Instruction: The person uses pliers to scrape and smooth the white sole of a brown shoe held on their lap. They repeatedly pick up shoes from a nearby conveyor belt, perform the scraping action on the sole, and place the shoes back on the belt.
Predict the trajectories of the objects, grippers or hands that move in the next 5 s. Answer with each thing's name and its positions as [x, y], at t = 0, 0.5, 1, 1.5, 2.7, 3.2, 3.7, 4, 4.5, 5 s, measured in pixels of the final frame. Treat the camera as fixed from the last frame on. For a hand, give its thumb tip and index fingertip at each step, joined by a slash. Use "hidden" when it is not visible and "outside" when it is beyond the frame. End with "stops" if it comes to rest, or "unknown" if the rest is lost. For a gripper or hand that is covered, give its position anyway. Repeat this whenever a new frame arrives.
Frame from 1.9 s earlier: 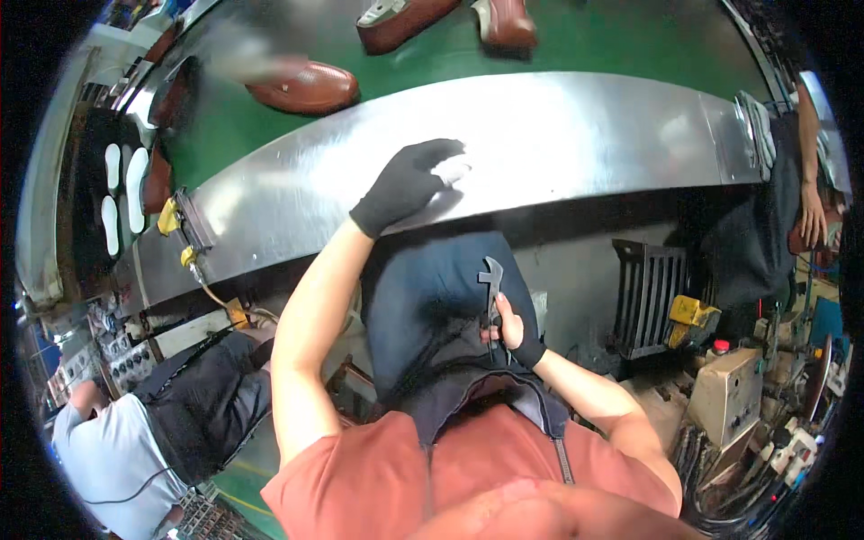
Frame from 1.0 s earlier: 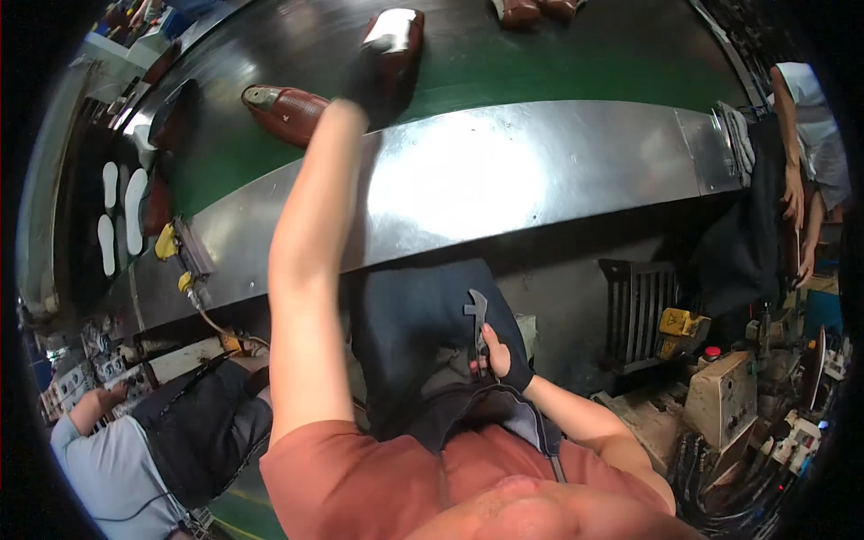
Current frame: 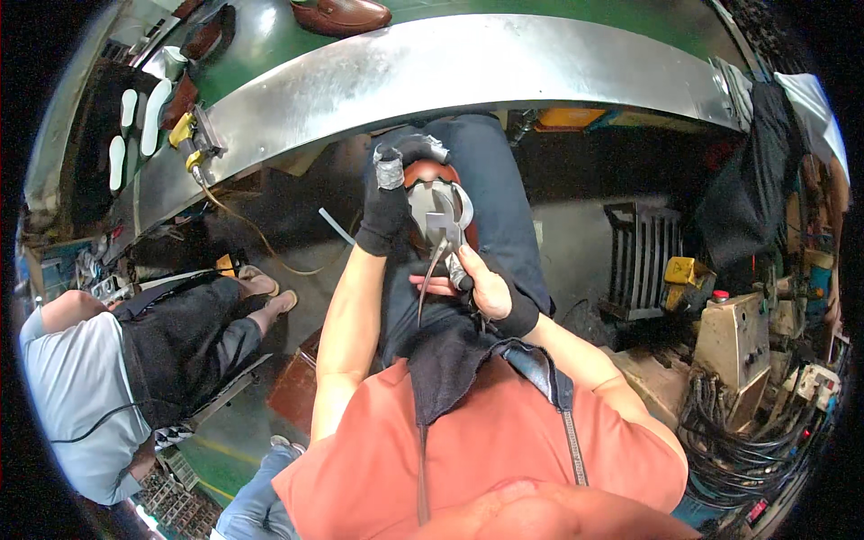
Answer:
metal lasting pliers: [440, 246] [445, 223] [487, 295] [519, 355] [477, 183] [492, 190] [480, 251] [469, 260] [444, 276] [426, 340]
brown shoe with white sole: [435, 202] [433, 209] [451, 278] [465, 278] [446, 214] [459, 204] [447, 214] [448, 210] [447, 198] [447, 209]
left hand: [395, 153]/[436, 160] [398, 162]/[434, 165] [440, 260]/[463, 265] [453, 281]/[444, 241] [437, 238]/[423, 208] [453, 189]/[423, 160] [461, 276]/[424, 247] [463, 274]/[438, 247] [462, 257]/[456, 239] [460, 259]/[457, 239]
right hand: [467, 242]/[430, 248] [453, 246]/[444, 250] [501, 348]/[494, 335] [510, 354]/[506, 332] [491, 191]/[507, 205] [509, 193]/[541, 199] [502, 259]/[510, 268] [488, 268]/[501, 267] [485, 282]/[493, 268] [463, 332]/[466, 313]

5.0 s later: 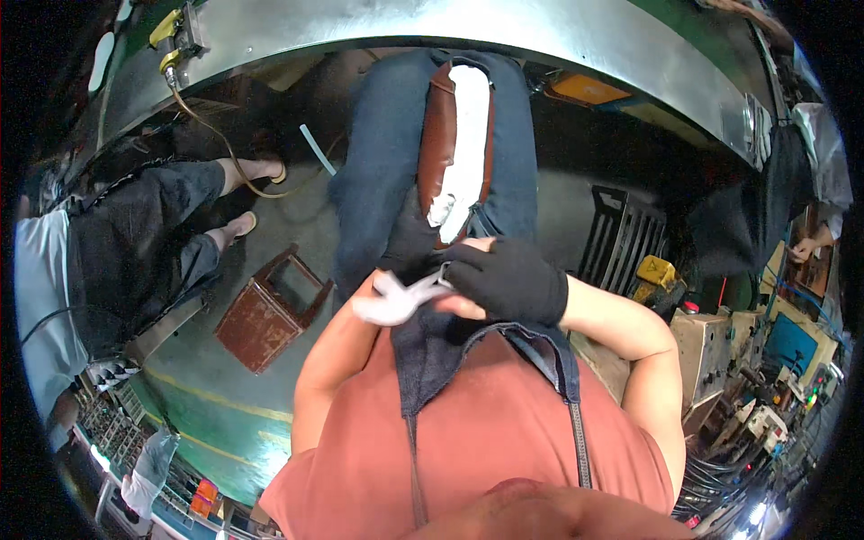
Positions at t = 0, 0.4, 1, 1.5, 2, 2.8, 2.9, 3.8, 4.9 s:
metal lasting pliers: [405, 297] [464, 240] [535, 171] [480, 193] [481, 181] [480, 137] [487, 134] [537, 161] [501, 112]
brown shoe with white sole: [455, 148] [449, 148] [457, 153] [475, 147] [455, 123] [469, 129] [472, 123] [455, 132] outside
left hand: [453, 208]/[451, 184] [446, 225]/[426, 188] [423, 163]/[409, 148] [463, 214]/[426, 165] [443, 168]/[417, 137] [475, 177]/[439, 117] [469, 163]/[439, 113] [457, 161]/[438, 117] outside
right hand: [452, 295]/[455, 271] [484, 250]/[489, 236] [550, 197]/[550, 214] [499, 208]/[522, 213] [504, 190]/[528, 189] [508, 155]/[526, 154] [504, 149]/[521, 145] [542, 180]/[531, 211] [503, 112]/[494, 143]

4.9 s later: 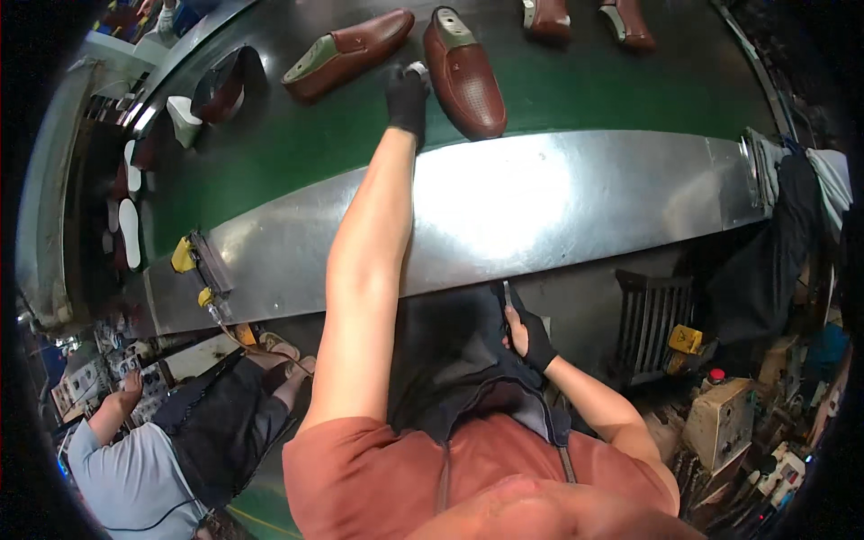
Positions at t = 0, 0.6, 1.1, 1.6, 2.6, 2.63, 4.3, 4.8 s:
metal lasting pliers: [508, 302] [517, 303] [517, 331] [485, 391] [476, 432] [483, 441] [508, 370] [486, 400]
brown shoe with white sole: [466, 74] [456, 57] [409, 177] [458, 418] [451, 438] [455, 446] [486, 349] [472, 352]
left hand: [445, 70]/[428, 60] [454, 97]/[432, 60] [404, 251]/[413, 237] [467, 421]/[452, 393] [431, 440]/[442, 398] [439, 450]/[445, 405] [467, 344]/[449, 321] [475, 392]/[461, 363]
right hand: [509, 307]/[506, 330] [518, 312]/[511, 318] [518, 341]/[511, 360] [498, 409]/[495, 403] [480, 436]/[475, 425] [487, 443]/[483, 432] [516, 375]/[542, 380] [500, 418]/[507, 406]

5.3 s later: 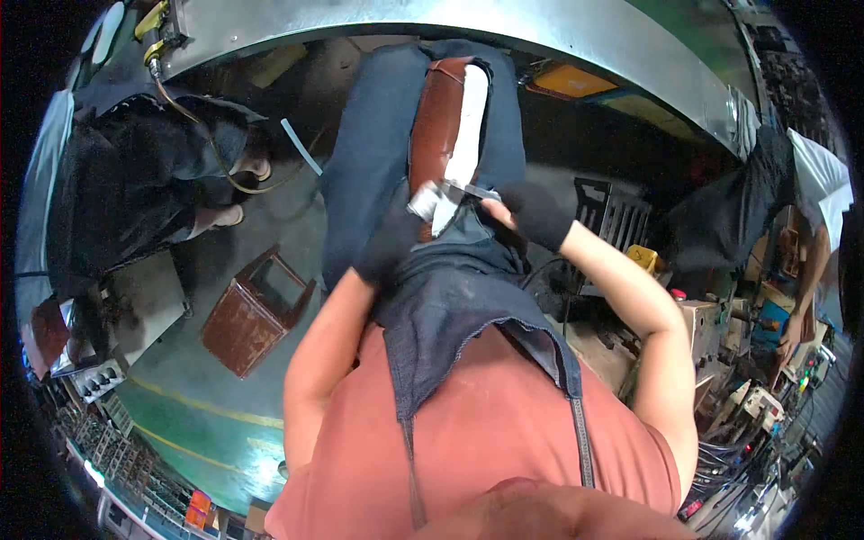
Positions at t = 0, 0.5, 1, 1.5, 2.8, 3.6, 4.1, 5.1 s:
metal lasting pliers: [468, 193] [470, 191] [514, 176] [509, 170] [468, 144] [495, 138] [478, 176] [488, 117]
brown shoe with white sole: [448, 139] [459, 125] [435, 148] [455, 142] [441, 127] [456, 125] outside outside
left hand: [440, 198]/[435, 180] [459, 189]/[449, 171] [388, 199]/[364, 151] [432, 162]/[412, 138] [411, 98]/[436, 106] [466, 164]/[454, 109] outside outside
right hand: [487, 207]/[499, 205] [489, 194]/[498, 188] [534, 199]/[532, 214] [535, 193]/[540, 210] [493, 150]/[489, 180] [517, 159]/[523, 159] [486, 188]/[474, 212] [492, 117]/[480, 137]

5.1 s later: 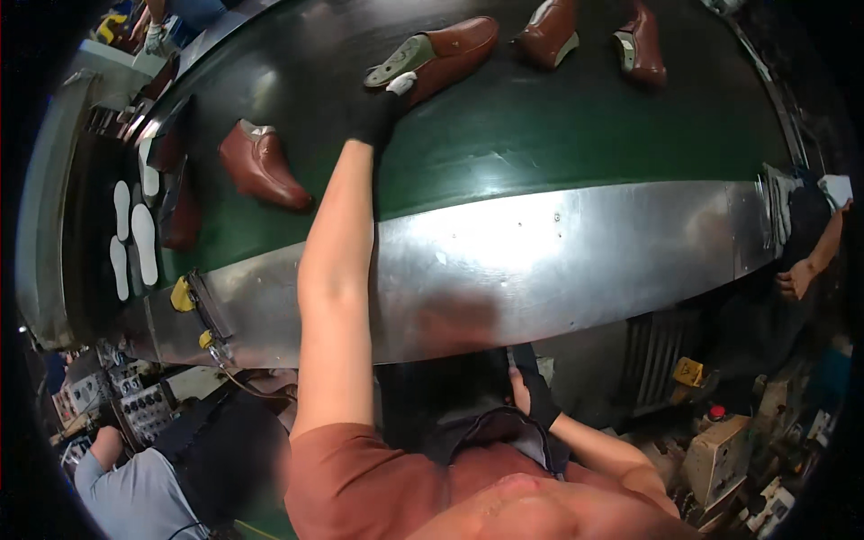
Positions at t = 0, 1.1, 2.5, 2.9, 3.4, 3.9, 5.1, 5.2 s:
metal lasting pliers: [512, 362] [527, 427] [487, 507] [489, 512] [497, 482] [496, 410] [520, 443] [519, 446]
brown shoe with white sole: [547, 34] [430, 469] [473, 501] [469, 501] [474, 437] [467, 415] [483, 396] [485, 390]
left hand: [416, 79]/[407, 71] [413, 446]/[399, 419] [453, 523]/[479, 486] [456, 498]/[469, 474] [442, 412]/[467, 405] [452, 422]/[441, 399] [475, 435]/[473, 417] [481, 433]/[468, 413]
right hand: [513, 370]/[507, 378] [533, 441]/[524, 448] [492, 510]/[495, 496] [497, 506]/[497, 492] [503, 496]/[501, 483] [506, 419]/[502, 415] [532, 456]/[535, 453] [529, 464]/[539, 460]

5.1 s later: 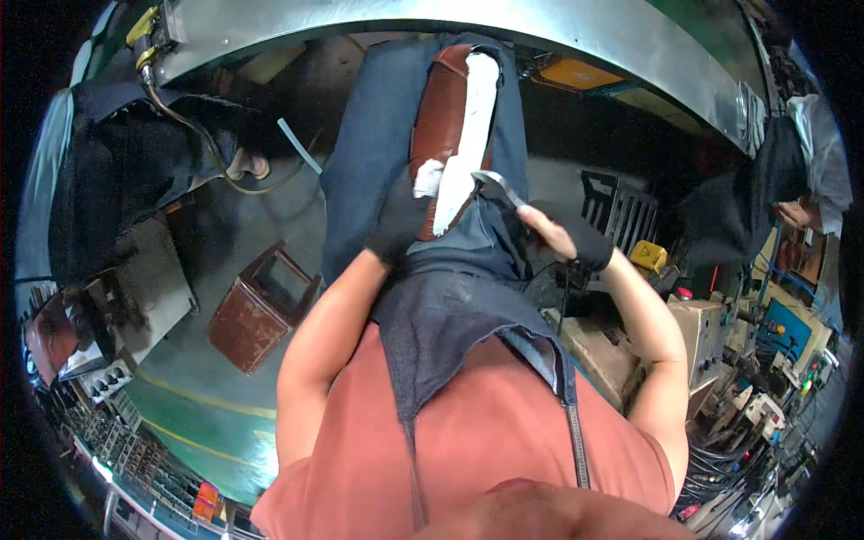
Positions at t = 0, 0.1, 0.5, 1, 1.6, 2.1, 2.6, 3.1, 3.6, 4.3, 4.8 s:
metal lasting pliers: [502, 196] [509, 180] [486, 195] [477, 196] [515, 143] [471, 163] [470, 154] [484, 136] [472, 111] [490, 116] [482, 136]
brown shoe with white sole: [455, 135] [458, 128] [458, 131] [456, 136] [454, 129] [464, 123] [447, 101] [441, 116] stops
left hand: [442, 181]/[437, 166] [450, 176]/[432, 160] [453, 198]/[437, 166] [432, 205]/[401, 157] [432, 133]/[421, 114] [453, 189]/[415, 133] [433, 143]/[402, 106] [427, 115]/[431, 96] [448, 111]/[442, 85] [470, 153]/[445, 103] [461, 162]/[432, 100]
right hand: [522, 208]/[518, 223] [526, 200]/[531, 218] [503, 215]/[506, 226] [485, 222]/[483, 237] [535, 173]/[530, 194] [494, 180]/[513, 189] [493, 164]/[513, 174] [500, 161]/[511, 177] [491, 127]/[507, 129] [517, 136]/[524, 145] [506, 160]/[516, 169]

